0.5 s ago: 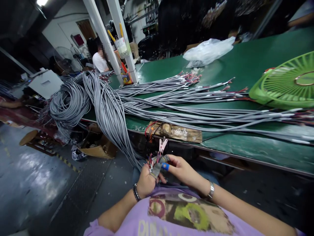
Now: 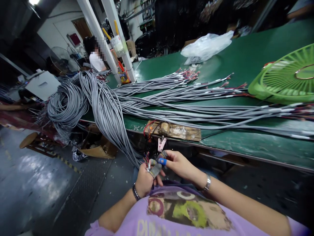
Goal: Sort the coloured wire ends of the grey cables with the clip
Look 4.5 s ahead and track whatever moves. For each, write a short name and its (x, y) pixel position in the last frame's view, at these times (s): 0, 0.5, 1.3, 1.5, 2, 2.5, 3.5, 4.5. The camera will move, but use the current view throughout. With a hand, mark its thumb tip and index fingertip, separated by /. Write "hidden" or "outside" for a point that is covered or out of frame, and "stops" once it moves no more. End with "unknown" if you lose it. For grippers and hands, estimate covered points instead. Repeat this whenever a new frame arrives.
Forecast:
bunch of grey cables with coloured wire ends: (148, 167) (146, 163) (146, 163) (148, 163) (144, 162) (149, 155) (149, 162) (149, 163)
left hand: (161, 164)/(162, 171) (158, 159)/(158, 165) (157, 159)/(157, 168) (158, 159)/(158, 167) (154, 159)/(153, 166) (156, 154)/(156, 159) (161, 159)/(159, 165) (160, 159)/(158, 164)
right hand: (158, 160)/(158, 162) (160, 159)/(163, 163) (159, 158)/(161, 163) (160, 159)/(162, 163) (163, 158)/(165, 162) (164, 138)/(160, 144) (163, 141)/(160, 145) (167, 145)/(160, 151)

